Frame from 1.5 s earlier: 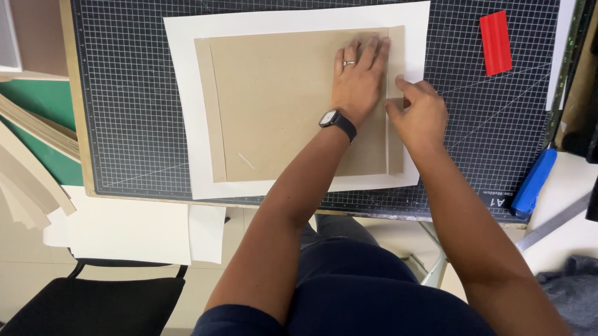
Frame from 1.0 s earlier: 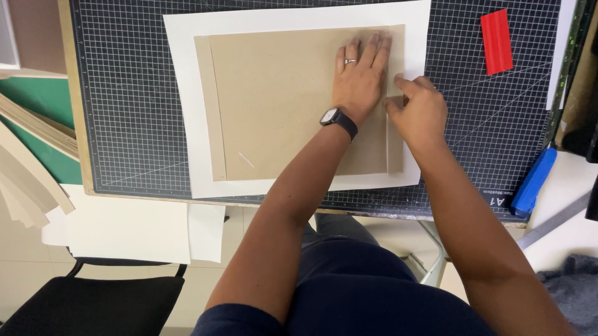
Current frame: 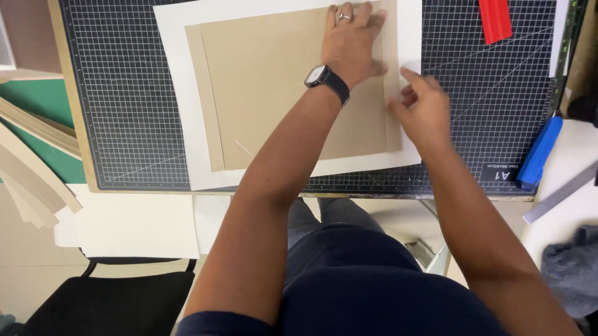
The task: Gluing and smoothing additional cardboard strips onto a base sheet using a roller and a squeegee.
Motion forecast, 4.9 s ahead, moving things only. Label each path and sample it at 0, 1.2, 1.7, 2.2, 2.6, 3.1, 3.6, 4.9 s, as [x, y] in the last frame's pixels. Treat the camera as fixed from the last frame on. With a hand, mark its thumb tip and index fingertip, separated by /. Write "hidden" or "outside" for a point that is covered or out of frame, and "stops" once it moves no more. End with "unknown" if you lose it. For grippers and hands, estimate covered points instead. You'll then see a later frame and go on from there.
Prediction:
left hand: [387, 70]/[381, 14] [383, 94]/[386, 65] [386, 102]/[379, 69] [385, 104]/[388, 69] [383, 101]/[383, 69] [390, 89]/[388, 50] [390, 92]/[389, 53] [388, 150]/[397, 145]
right hand: [392, 103]/[401, 70] [393, 125]/[400, 97] [398, 93]/[398, 81] [402, 93]/[395, 79] [402, 45]/[402, 30] [403, 42]/[396, 25] [398, 36]/[385, 16] [384, 30]/[378, 20]

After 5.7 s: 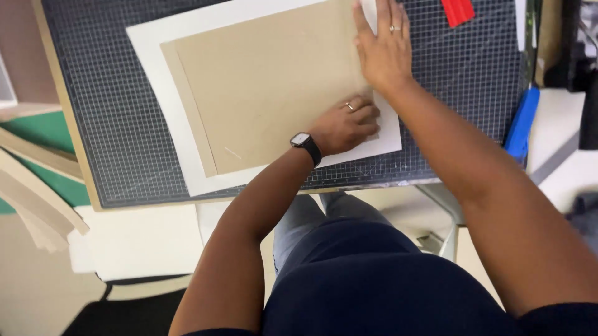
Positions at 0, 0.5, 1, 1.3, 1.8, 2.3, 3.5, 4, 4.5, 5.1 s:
white sheet with cardboard panel: [276, 84] [276, 84] [276, 84] [276, 84] [276, 84] [276, 84] [273, 82] [279, 80] [285, 30] [282, 91]
red plastic squeegee: [458, 10] [458, 10] [458, 10] [458, 10] [458, 10] [458, 10] [458, 10] [458, 10] [458, 10] outside
dark grey cloth: [586, 219] [586, 219] outside [391, 129] [401, 127] [295, 63] [567, 242] [575, 231] [584, 220] [584, 220]
left hand: [378, 133]/[375, 130] [368, 129]/[383, 124] [357, 106]/[370, 98] [350, 99]/[366, 92] [317, 93]/[341, 79] [222, 75]/[232, 61] [291, 177]/[295, 146] [285, 164]/[296, 153] outside [355, 93]/[347, 57]
right hand: [361, 43]/[358, 7] [558, 218]/[556, 215] outside [390, 159]/[393, 127] [394, 132]/[404, 105] [279, 87]/[277, 44] [589, 205]/[566, 202] unknown

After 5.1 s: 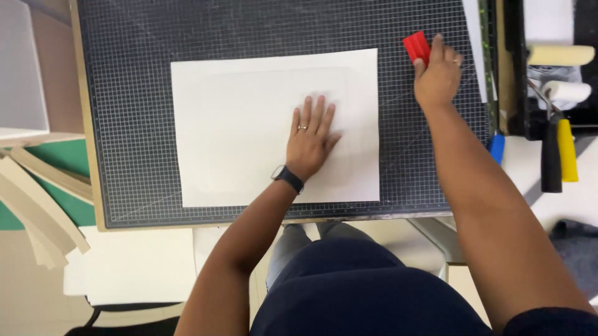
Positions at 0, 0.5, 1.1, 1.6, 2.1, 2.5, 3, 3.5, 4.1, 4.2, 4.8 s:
red plastic squeegee: [419, 49] [362, 130] [352, 43] [360, 165] [362, 178] [361, 178] [360, 183] [361, 169] [359, 143] [361, 172] [360, 172]
right hand: [420, 59]/[443, 33] [365, 137]/[365, 120] [359, 57]/[359, 44] [366, 165]/[365, 155] [369, 178]/[367, 173] [370, 180]/[367, 175] [370, 181]/[366, 180] [368, 171]/[367, 166] [363, 150]/[365, 145] [367, 170]/[365, 166] [368, 175]/[367, 172]

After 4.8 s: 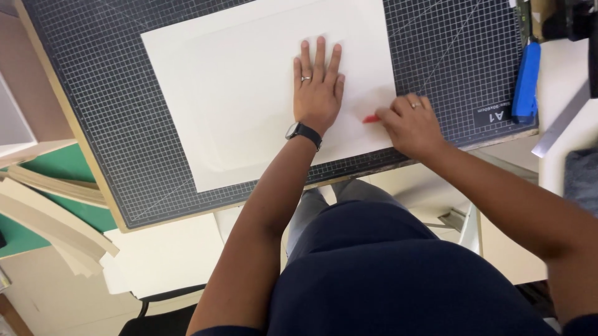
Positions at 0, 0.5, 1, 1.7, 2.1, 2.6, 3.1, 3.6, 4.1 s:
red plastic squeegee: [373, 119] [375, 133] outside [395, 93] [389, 113] [373, 39] outside [353, 37] outside
left hand: [342, 76]/[338, 47] [341, 76]/[336, 47] [340, 77]/[332, 46] [359, 77]/[344, 46] [358, 77]/[348, 42] [356, 78]/[345, 41] [353, 76]/[344, 39] [349, 76]/[342, 44] [349, 73]/[342, 42]
right hand: [383, 120]/[381, 118] [384, 131]/[380, 128] [359, 3]/outside [394, 98]/[402, 96] [386, 124]/[400, 120] [374, 51]/[382, 43] outside [360, 39]/[357, 24] outside

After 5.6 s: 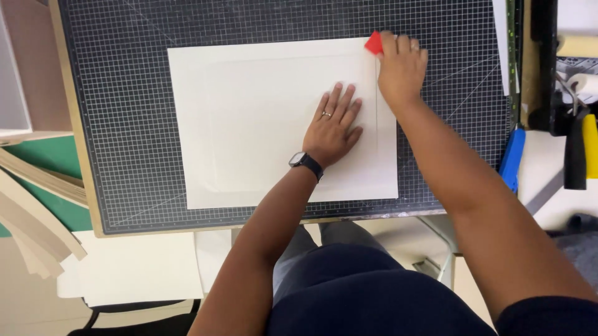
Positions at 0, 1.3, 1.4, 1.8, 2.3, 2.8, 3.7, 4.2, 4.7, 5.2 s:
red plastic squeegee: [376, 44] [362, 60] [360, 46] [362, 46] [367, 58] [371, 102] [377, 181] [374, 173] [376, 181] [377, 188]
right hand: [382, 56]/[386, 37] [385, 61]/[364, 51] [384, 50]/[363, 39] [377, 51]/[363, 33] [385, 64]/[369, 49] [391, 109]/[373, 94] [397, 181]/[377, 171] [400, 177]/[378, 167] [400, 180]/[377, 176] [391, 188]/[376, 183]

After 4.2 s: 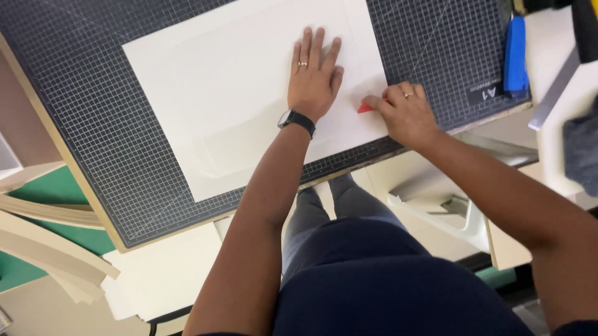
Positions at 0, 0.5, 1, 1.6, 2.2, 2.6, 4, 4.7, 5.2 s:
white sheet with cardboard panel: [266, 93] [266, 93] [266, 93] [266, 93] [261, 84] [267, 76] [257, 126] [246, 92] [244, 89]
red plastic squeegee: [365, 107] [369, 116] [371, 122] [333, 8] outside [318, 16] outside [322, 85] [332, 45]
left hand: [338, 63]/[338, 36] [338, 64]/[338, 35] [337, 64]/[336, 37] [328, 66]/[326, 40] [320, 96]/[310, 60] [251, 112]/[207, 105] [262, 86]/[223, 62] [248, 81]/[223, 41] [256, 37]/[215, 13]
right hand: [393, 103]/[367, 99] [394, 107]/[369, 110] [387, 117]/[370, 117] [357, 7]/outside outside [330, 17]/outside outside [309, 95]/[315, 60] [340, 47]/[333, 37]

